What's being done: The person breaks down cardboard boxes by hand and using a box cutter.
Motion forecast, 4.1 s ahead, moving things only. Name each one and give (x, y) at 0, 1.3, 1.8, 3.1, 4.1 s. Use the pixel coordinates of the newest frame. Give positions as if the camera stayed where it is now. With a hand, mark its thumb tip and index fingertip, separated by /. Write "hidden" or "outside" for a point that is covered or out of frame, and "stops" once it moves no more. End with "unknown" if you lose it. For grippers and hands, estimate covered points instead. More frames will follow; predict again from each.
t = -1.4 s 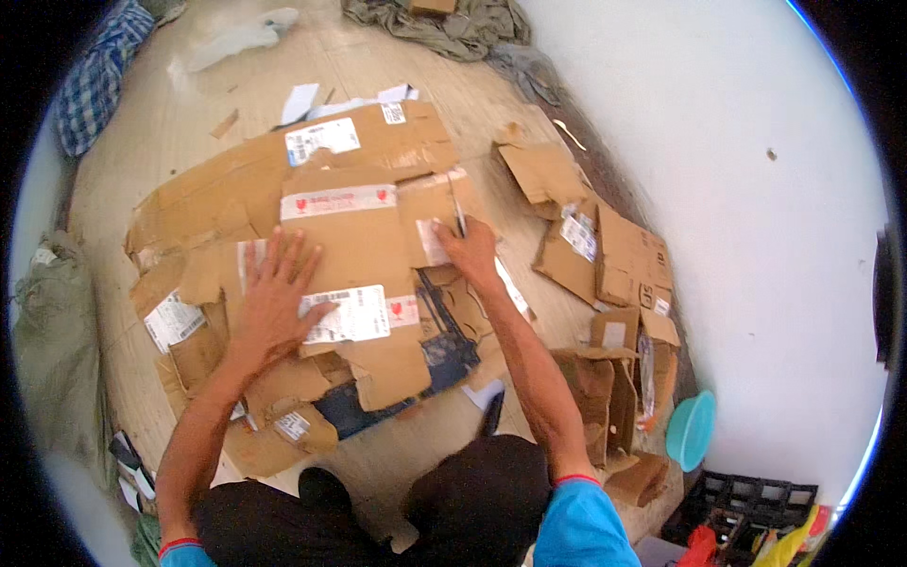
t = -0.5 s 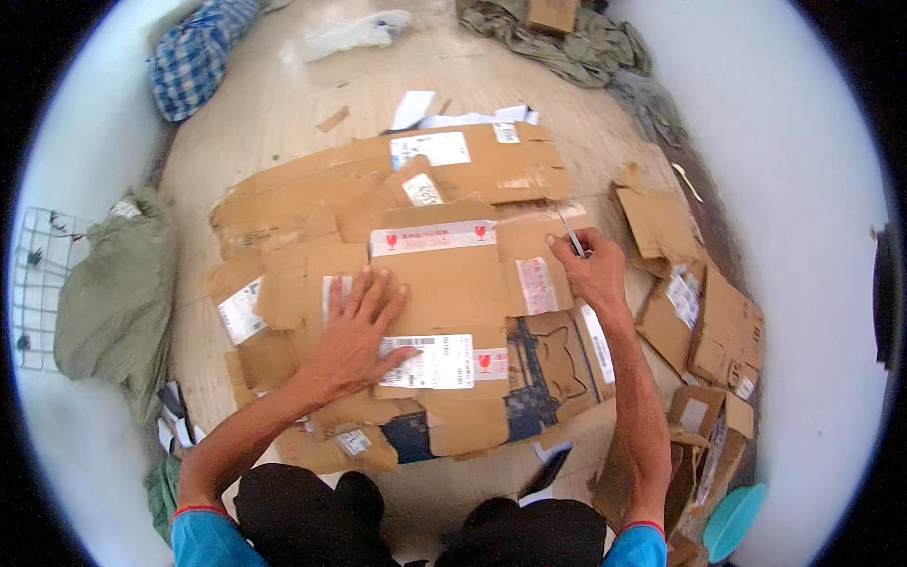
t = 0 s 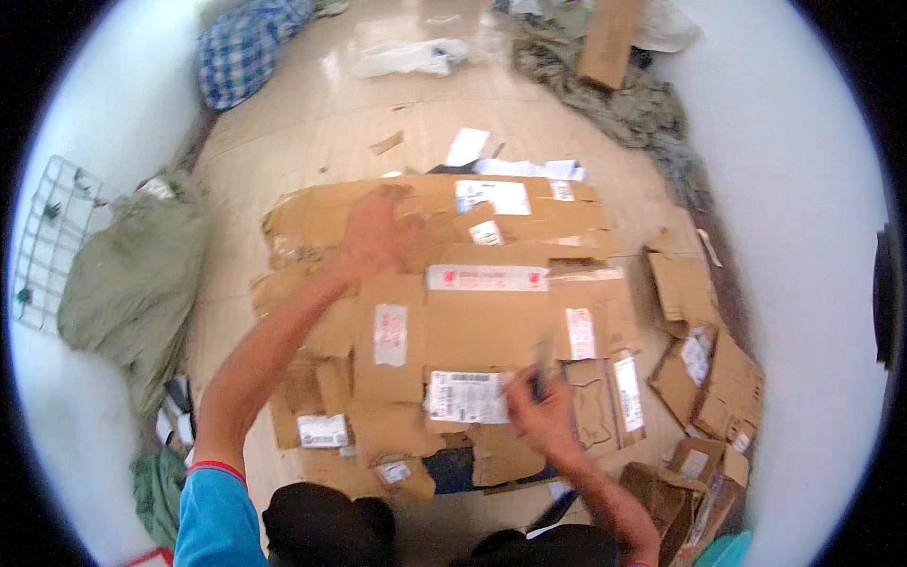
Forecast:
box cutter: (540, 374) (494, 371) (489, 370) (667, 307) (704, 436)
creased cardboard box with barcode labels: (682, 285) (682, 285) (682, 285) (677, 278) (646, 360)
flattened cardboard with red fragile tape: (482, 340) (510, 331) (547, 354) outside outside
long flattened cardboard with white labels: (453, 208) (497, 215) (514, 221) (310, 374) (310, 374)
left hand: (426, 227)/(415, 195) (457, 195)/(445, 196) (440, 202)/(436, 190) (453, 385)/(457, 330) (627, 494)/(667, 462)
right hand: (520, 369)/(514, 386) (480, 372)/(465, 388) (473, 364)/(459, 385) (665, 314)/(679, 310) (698, 424)/(689, 432)

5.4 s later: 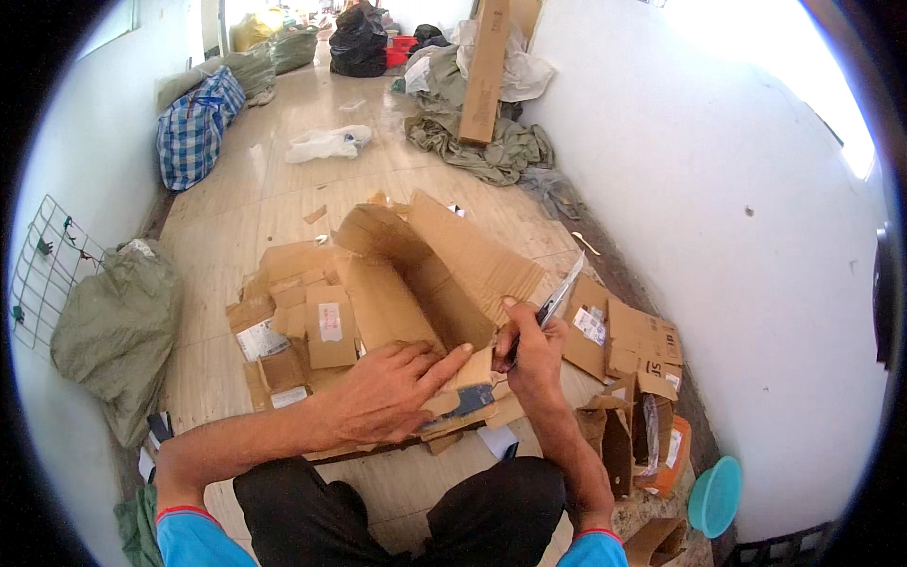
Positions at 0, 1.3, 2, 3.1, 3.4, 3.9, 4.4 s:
box cutter: (546, 309) hidden (555, 309) (545, 344) (558, 348) (545, 403) (540, 328)
creased cardboard box with barcode labels: (432, 288) (454, 287) (433, 281) (418, 354) (409, 361) (409, 369) (391, 329)
left hand: (431, 409)/(459, 359) (430, 382)/(441, 362) (419, 362)/(431, 321) (405, 376)/(396, 356) (399, 377)/(394, 363) (359, 335)/(357, 328) (345, 262)/(345, 269)
right hand: (513, 300)/(509, 331) (482, 330)/(484, 321) (524, 309)/(525, 311) (488, 375)/(488, 358) (488, 382)/(489, 357) (558, 375)/(555, 348) (549, 256)/(542, 267)

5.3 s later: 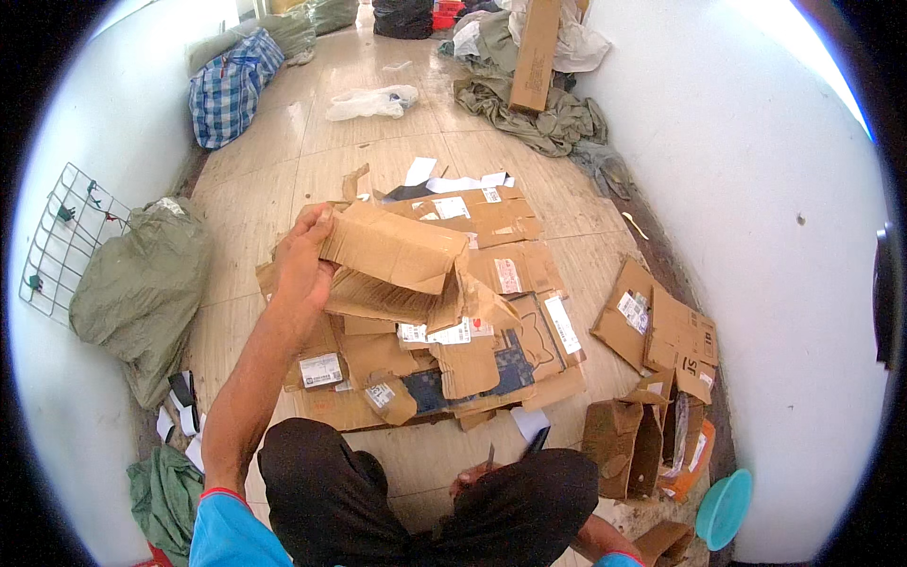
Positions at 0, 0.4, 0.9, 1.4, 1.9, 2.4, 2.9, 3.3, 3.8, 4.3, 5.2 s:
box cutter: (490, 459) (499, 446) (520, 295) (504, 312) (541, 369) (477, 308) (518, 333) (524, 290) (526, 267) (522, 321) (576, 368)
creased cardboard box with barcode labels: (401, 268) (397, 257) (405, 288) (402, 329) (402, 391) (398, 381) (378, 409) (383, 340) (382, 249) (425, 313) (413, 292)
left hand: (325, 216)/(330, 203) (323, 223)/(321, 203) (339, 243)/(344, 221) (398, 301)/(412, 251) (347, 338)/(373, 310) (394, 351)/(398, 325) (349, 360)/(360, 334) (363, 240)/(368, 195) (383, 342)/(406, 308) (385, 321)/(432, 297) (256, 160)/(274, 132)
right hand: (460, 466)/(454, 481) (479, 435)/(483, 449) (491, 297)/(498, 294) (472, 306)/(473, 296) (488, 373)/(492, 351) (446, 342)/(451, 313) (473, 354)/(463, 339) (478, 310)/(478, 307) (487, 278)/(487, 258) (454, 397)/(449, 309) (570, 288)/(567, 279)

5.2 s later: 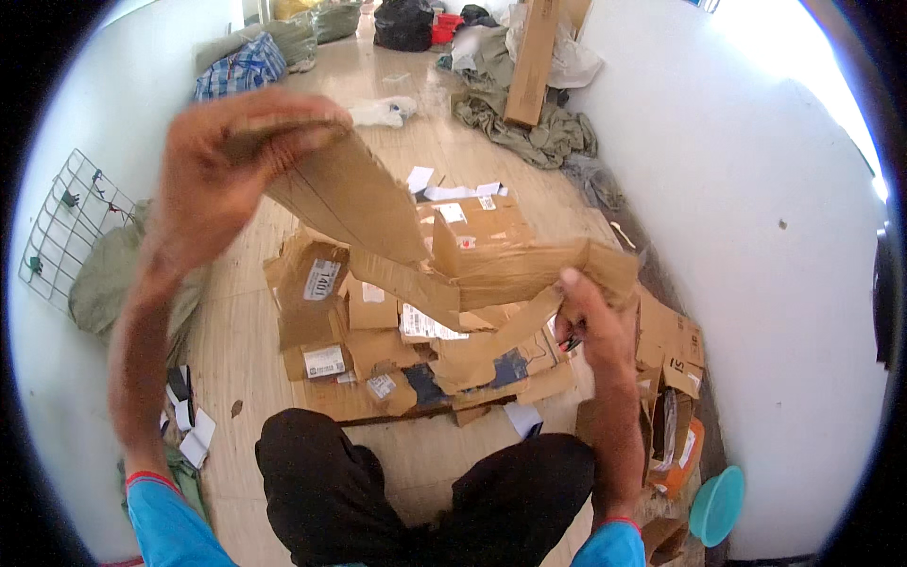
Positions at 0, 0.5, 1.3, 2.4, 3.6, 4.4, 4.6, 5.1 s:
box cutter: (570, 343) hidden hidden hidden (533, 466) (572, 468) (561, 472) (570, 470)
creased cardboard box with barcode labels: (432, 265) (452, 274) (445, 250) (445, 282) (454, 283) (445, 277) stops
left hand: (308, 141)/(327, 119) (404, 109)/(393, 105) (401, 102)/(394, 101) (446, 314)/(448, 278) (411, 291)/(423, 261) (482, 368)/(492, 361) (477, 396)/(484, 392) (472, 408)/(469, 404)
right hand: (563, 271)/(560, 266) (644, 325)/(573, 285) (575, 288)/(572, 284) (512, 304)/(524, 301) (527, 462)/(517, 464) (587, 452)/(574, 458) (579, 456)/(562, 460) (556, 463)/(545, 471)

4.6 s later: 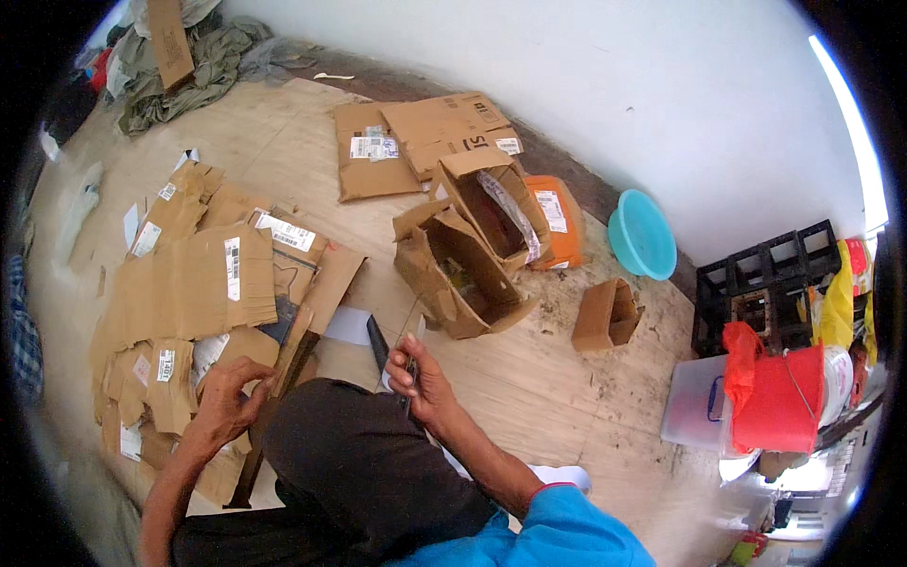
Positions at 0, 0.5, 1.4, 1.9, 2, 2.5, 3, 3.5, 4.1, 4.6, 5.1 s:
box cutter: (412, 366) (425, 351) (489, 254) (589, 176) (612, 185) (598, 225) (523, 239) (538, 274) (519, 295) (518, 304) (514, 303)
taped cardboard box with 3104 label: (459, 272) (459, 272) (417, 257) (356, 253) (375, 254) (477, 236) (435, 267) (437, 275) stops
left hand: (264, 383)/(268, 372) (271, 397)/(271, 392) (319, 293)/(306, 233) (327, 301)/(343, 283) (337, 304)/(351, 285) (432, 271)/(451, 252) (379, 334)/(396, 297) (418, 290)/(406, 278) (411, 293)/(394, 279) (418, 303)/(394, 284) (413, 288)/(393, 215)
right hand: (414, 336)/(403, 353) (402, 359)/(404, 372) (467, 276)/(488, 279) (494, 177)/(501, 151) (557, 183)/(559, 182) (572, 231)/(568, 239) (490, 250)/(504, 240) (531, 272)/(520, 275) (513, 303)/(514, 323) (514, 314)/(520, 334) (510, 317)/(523, 340)

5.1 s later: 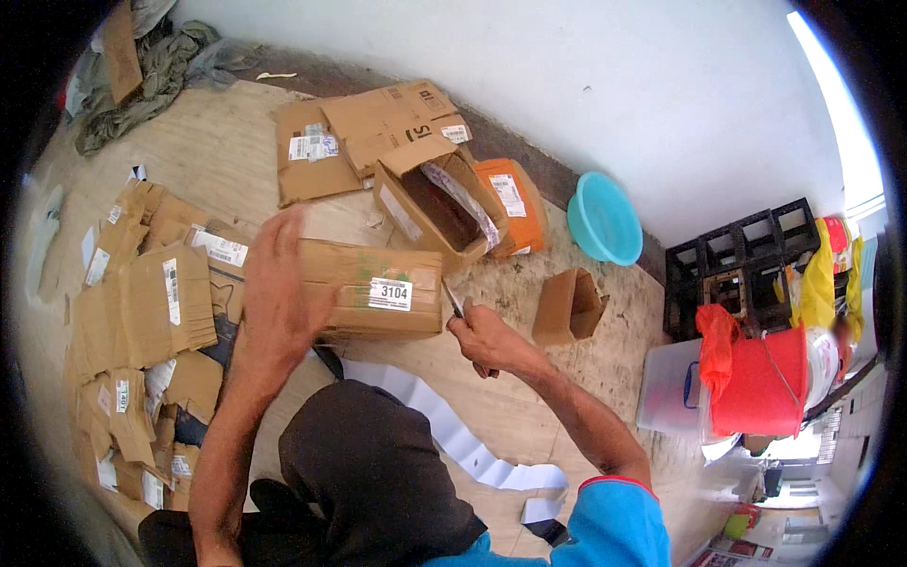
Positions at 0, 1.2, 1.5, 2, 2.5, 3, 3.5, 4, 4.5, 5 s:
box cutter: (458, 308) (461, 313) (461, 313) (457, 315) (460, 330) (462, 349) (522, 300) (468, 304) (381, 259) (372, 255)
taped cardboard box with 3104 label: (368, 289) (372, 306) (374, 310) (361, 299) (366, 308) (357, 300) (401, 292) (379, 285) (376, 295) (382, 294)
left hand: (344, 300)/(315, 224) (405, 350)/(419, 294) (409, 349)/(417, 294) (419, 341)/(411, 273) (414, 352)/(415, 282) (392, 342)/(394, 264) (390, 339)/(397, 235) (339, 275)/(318, 248) (340, 266)/(313, 243) (335, 267)/(310, 248)
right hand: (455, 323)/(471, 347) (457, 326)/(466, 349) (454, 323)/(469, 344) (451, 325)/(466, 346) (454, 346)/(462, 363) (455, 359)/(455, 372) (520, 282)/(508, 290) (446, 301)/(457, 312) (386, 274)/(401, 275) (374, 271)/(395, 271)

